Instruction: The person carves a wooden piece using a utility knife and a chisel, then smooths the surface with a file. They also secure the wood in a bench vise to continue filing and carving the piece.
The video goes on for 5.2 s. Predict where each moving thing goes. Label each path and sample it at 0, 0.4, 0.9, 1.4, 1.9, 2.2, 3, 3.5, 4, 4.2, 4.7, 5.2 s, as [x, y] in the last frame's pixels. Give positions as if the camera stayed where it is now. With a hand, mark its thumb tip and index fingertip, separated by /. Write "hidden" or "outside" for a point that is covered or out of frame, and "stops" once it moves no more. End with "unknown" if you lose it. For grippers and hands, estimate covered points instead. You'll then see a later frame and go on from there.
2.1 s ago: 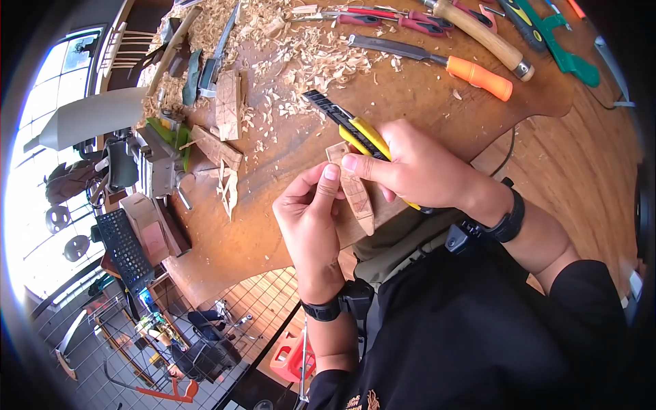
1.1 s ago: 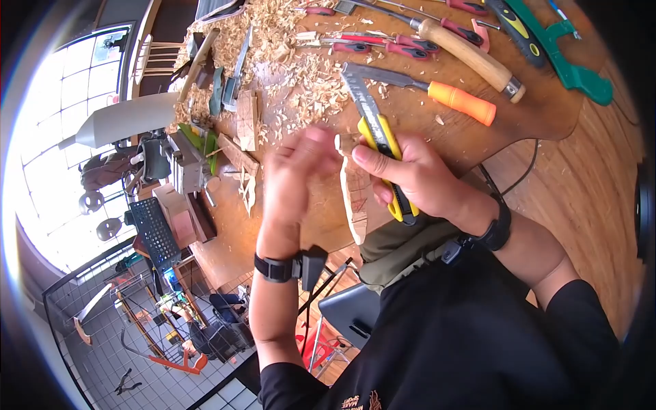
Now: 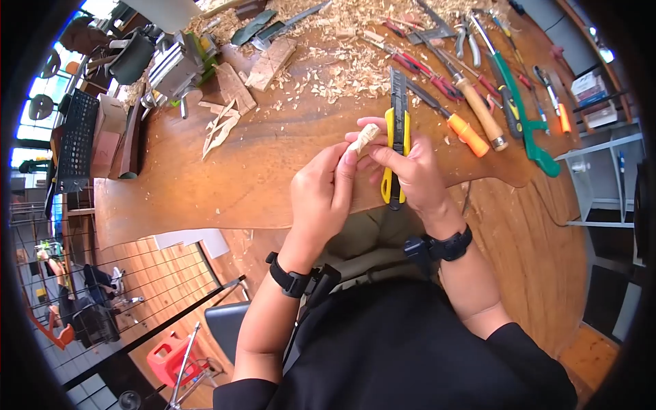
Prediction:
yellow and black utility knife: [398, 138] [396, 138] [384, 118] [383, 116] [392, 159] [387, 165] [399, 174] [390, 166] [396, 170] [396, 170] [380, 167] [388, 173]
left hand: [351, 154]/[351, 146] [357, 165]/[344, 148] [360, 173]/[344, 146] [362, 170]/[346, 153] [340, 178]/[333, 153] [343, 179]/[335, 153] [338, 174]/[338, 157] [340, 171]/[338, 158] [342, 169]/[335, 156] [343, 170]/[335, 155] [343, 171]/[336, 155] [348, 172]/[341, 150]
right hand: [372, 144]/[359, 123] [369, 149]/[362, 124] [362, 125]/[362, 127] [370, 124]/[361, 133] [379, 158]/[386, 177] [374, 165]/[387, 184] [385, 176]/[403, 190] [375, 170]/[394, 180] [380, 171]/[402, 194] [378, 169]/[402, 191] [371, 150]/[390, 191] [372, 172]/[399, 180]

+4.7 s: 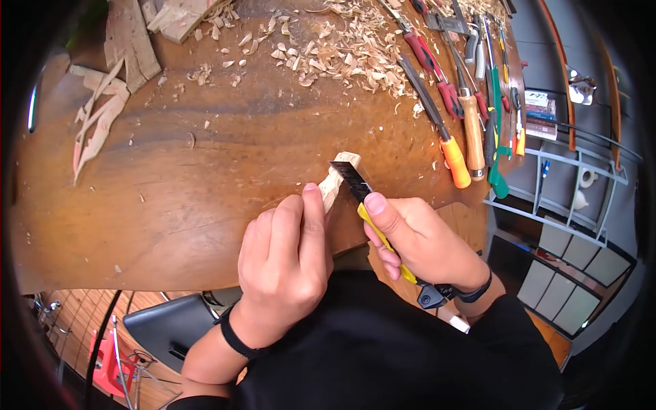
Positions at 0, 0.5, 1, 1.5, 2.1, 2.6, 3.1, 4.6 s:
yellow and black utility knife: [375, 217] [381, 220] [369, 204] [415, 179] [399, 138] [408, 142] [414, 150] [427, 142]
small carved wooden piece: [328, 191] [324, 194] [323, 192] [318, 186] [341, 151] [339, 145] [348, 160] [348, 156]
left hand: [313, 209]/[309, 188] [319, 208]/[318, 182] [319, 207]/[318, 185] [309, 205]/[308, 185] [344, 166]/[329, 150] [343, 163]/[328, 143] [353, 177]/[340, 154] [345, 168]/[335, 141]
right hand: [372, 194]/[381, 246] [366, 227]/[387, 226] [349, 214]/[384, 208] [440, 125]/[381, 181] [358, 136]/[352, 145] [366, 153]/[348, 146] [371, 163]/[352, 155] [400, 143]/[371, 132]

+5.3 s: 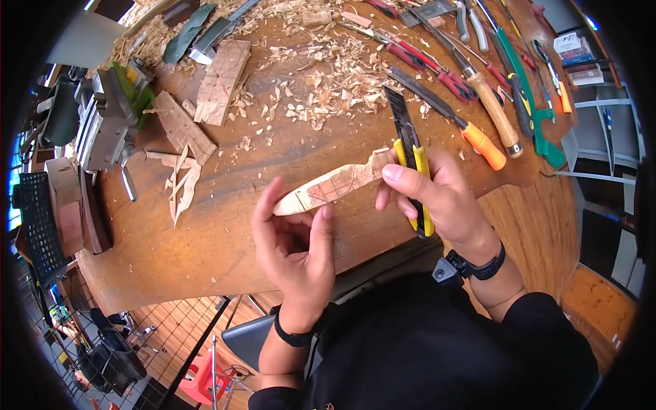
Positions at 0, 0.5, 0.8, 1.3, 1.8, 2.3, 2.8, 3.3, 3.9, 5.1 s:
yellow and black utility knife: [411, 162] [386, 204] [422, 174] [414, 176] [411, 163] [409, 151] [408, 154] [412, 153] [419, 149] [390, 227]
small carved wooden piece: [333, 184] [312, 173] [294, 171] [301, 176] [340, 181] [366, 184] [372, 190] [375, 193] [373, 177] [353, 176]
left hand: [330, 205]/[280, 174] [338, 208]/[330, 173] [305, 204]/[310, 176] [308, 208]/[309, 177] [325, 210]/[358, 177] [331, 206]/[381, 193] [351, 220]/[394, 199] [349, 234]/[396, 201] [372, 241]/[346, 209] [345, 230]/[332, 215]
right hand: [387, 167]/[380, 175] [355, 228]/[348, 219] [399, 171]/[379, 185] [394, 169]/[378, 189] [385, 167]/[367, 168] [370, 154]/[373, 164] [372, 153]/[376, 168] [380, 154]/[373, 161] [397, 145]/[378, 140] [366, 244]/[407, 234]

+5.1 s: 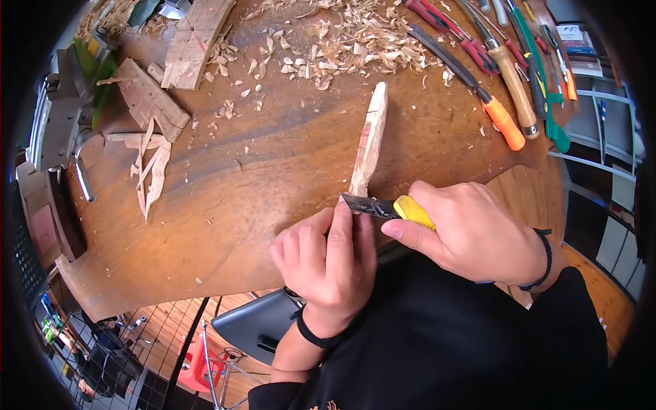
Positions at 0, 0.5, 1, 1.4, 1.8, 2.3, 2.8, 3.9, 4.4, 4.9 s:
yellow and black utility knife: [413, 212] [412, 217] [399, 212] [418, 217] [399, 204] [415, 210] [398, 202] [438, 148] [447, 143] [447, 146]
small carved wooden piece: [367, 149] [368, 147] [358, 144] [362, 145] [356, 142] [354, 143] [352, 144] [396, 120] [379, 135] [363, 147]
left hand: [356, 214]/[342, 198] [359, 214]/[342, 194] [359, 215]/[344, 200] [357, 212]/[345, 200] [357, 213]/[346, 202] [359, 210]/[344, 203] [357, 212]/[343, 202] [392, 198]/[378, 178] [380, 198]/[358, 172] [333, 203]/[349, 196]
right hand: [387, 234]/[429, 219] [384, 242]/[436, 226] [375, 238]/[427, 220] [395, 243]/[444, 225] [379, 231]/[428, 215] [395, 235]/[441, 217] [376, 222]/[424, 204] [401, 166]/[396, 167] [418, 155]/[405, 157] [422, 151]/[407, 156]

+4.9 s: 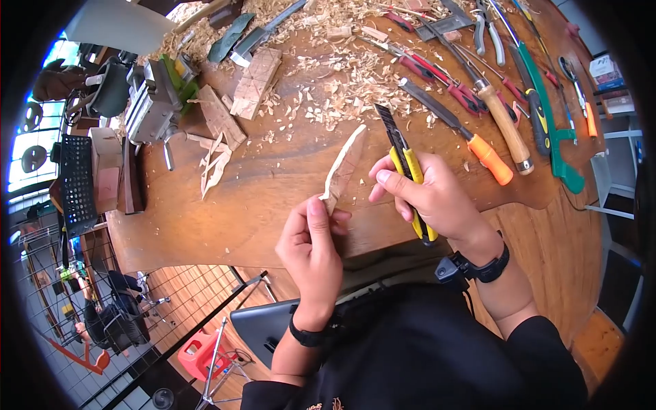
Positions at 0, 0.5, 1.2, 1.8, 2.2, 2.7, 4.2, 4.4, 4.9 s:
yellow and black utility knife: [407, 172] [379, 191] [396, 160] [367, 223] [352, 227] [352, 234] [394, 257] [387, 252] [381, 243]
small carved wooden piece: [342, 169] [311, 164] [344, 189] [325, 207] [301, 202] [324, 216] [339, 223] stops
left hand: [314, 200]/[332, 202] [282, 205]/[310, 196] [349, 223]/[329, 208] [325, 227]/[304, 216] [282, 205]/[282, 189] [238, 233]/[259, 221] [350, 288]/[324, 289] [346, 282]/[315, 285] [362, 279]/[337, 285]
right hand: [381, 174]/[377, 179] [351, 185]/[347, 194] [363, 160]/[361, 161] [338, 233]/[379, 227] [328, 241]/[357, 230] [342, 245]/[361, 231] [395, 265]/[403, 252] [390, 261]/[395, 246] [392, 256]/[396, 250]

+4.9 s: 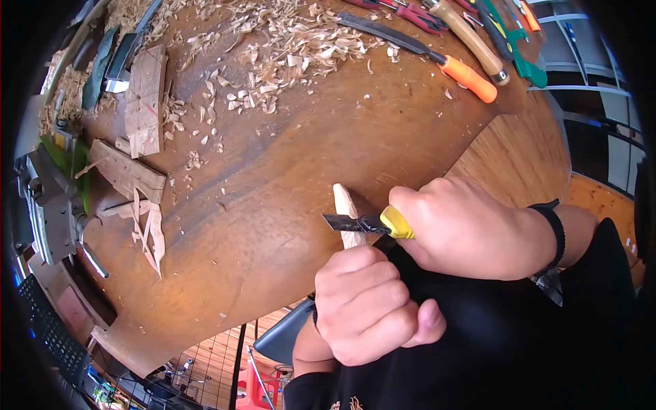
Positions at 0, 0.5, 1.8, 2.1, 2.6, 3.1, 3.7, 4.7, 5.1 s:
yellow and black utility knife: [396, 222] [407, 226] [392, 200] [423, 221] [406, 219] [414, 218] [383, 192] [404, 208] [391, 197]
left hand: [427, 292]/[395, 310] [411, 295]/[381, 317] [436, 279]/[400, 311] [442, 280]/[402, 313] [435, 287]/[391, 317] [437, 279]/[397, 311] [432, 282]/[393, 313] [442, 276]/[396, 313] [433, 277]/[394, 312]
right hand: [416, 230]/[417, 222] [420, 231]/[422, 223] [406, 217]/[417, 208] [437, 226]/[441, 213] [433, 219]/[433, 210] [444, 222]/[440, 213] [418, 196]/[411, 184] [437, 216]/[431, 208] [427, 207]/[418, 202]

